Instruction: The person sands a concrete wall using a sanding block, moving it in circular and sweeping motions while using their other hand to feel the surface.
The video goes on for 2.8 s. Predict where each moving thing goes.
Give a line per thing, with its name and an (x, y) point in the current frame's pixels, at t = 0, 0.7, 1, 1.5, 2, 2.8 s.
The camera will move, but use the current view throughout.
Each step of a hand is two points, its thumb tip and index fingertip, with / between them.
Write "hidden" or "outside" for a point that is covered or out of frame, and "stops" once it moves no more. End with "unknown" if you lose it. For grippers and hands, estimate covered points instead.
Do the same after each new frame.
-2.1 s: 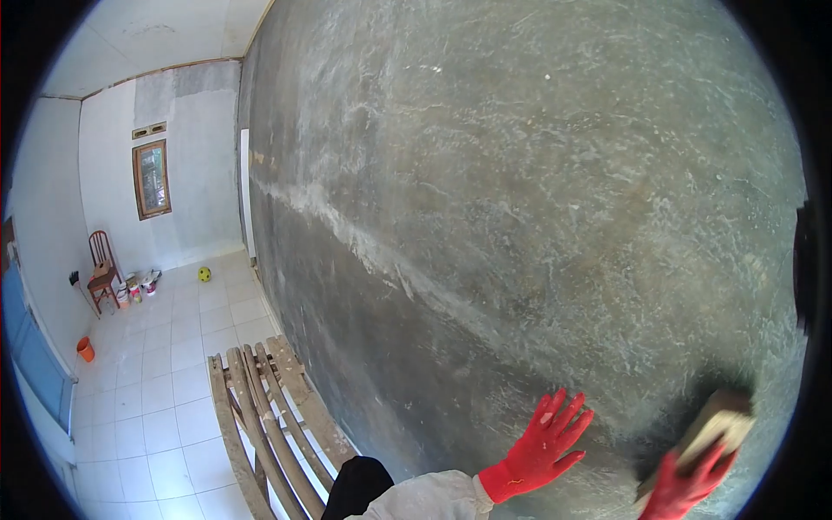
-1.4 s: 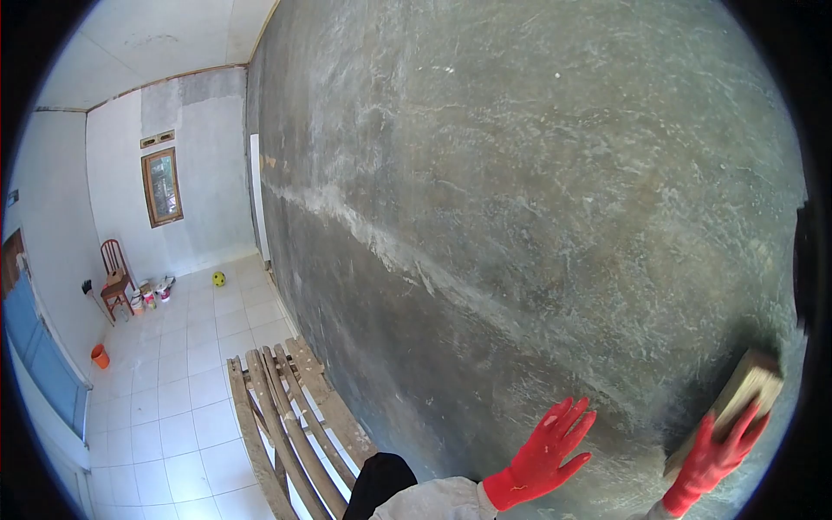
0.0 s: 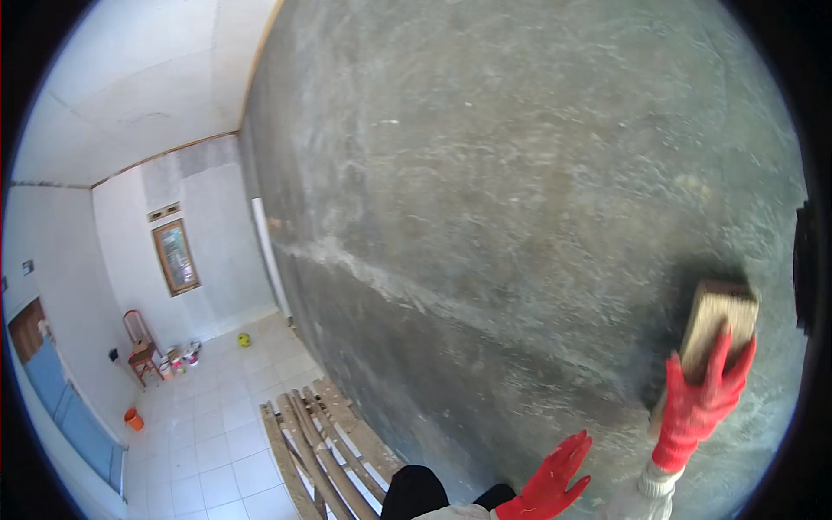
wooden sanding block: (709, 344) (703, 355) (624, 449) (669, 382) (665, 315) (622, 416)
left hand: (587, 477)/(589, 438) (682, 424)/(667, 380) (626, 462)/(604, 444) (663, 423)/(662, 391) (665, 369)/(656, 326) (613, 450)/(614, 426)
right hand: (684, 361)/(731, 319) (673, 384)/(714, 340) (613, 477)/(641, 450) (657, 488)/(681, 470) (663, 491)/(670, 478) (684, 457)/(711, 441)

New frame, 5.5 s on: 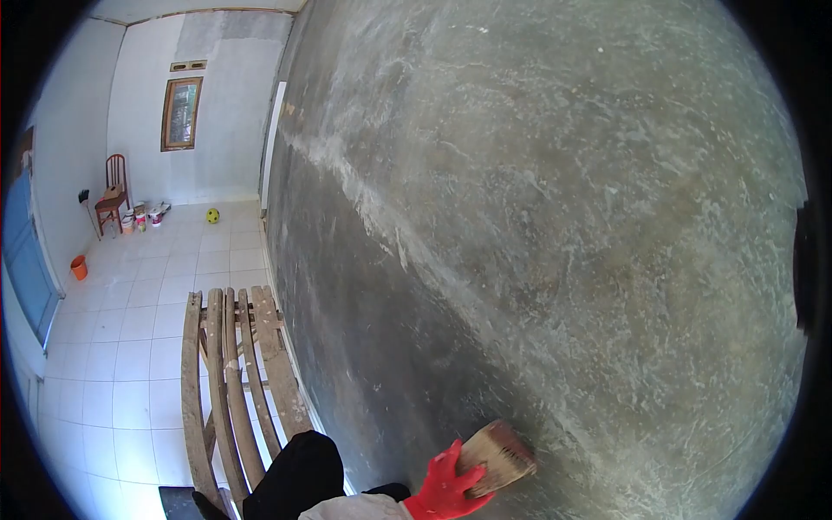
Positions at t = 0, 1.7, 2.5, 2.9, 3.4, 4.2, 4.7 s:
wooden sanding block: hidden (594, 306) (484, 419) (609, 247) (544, 352) (554, 233) (552, 298)

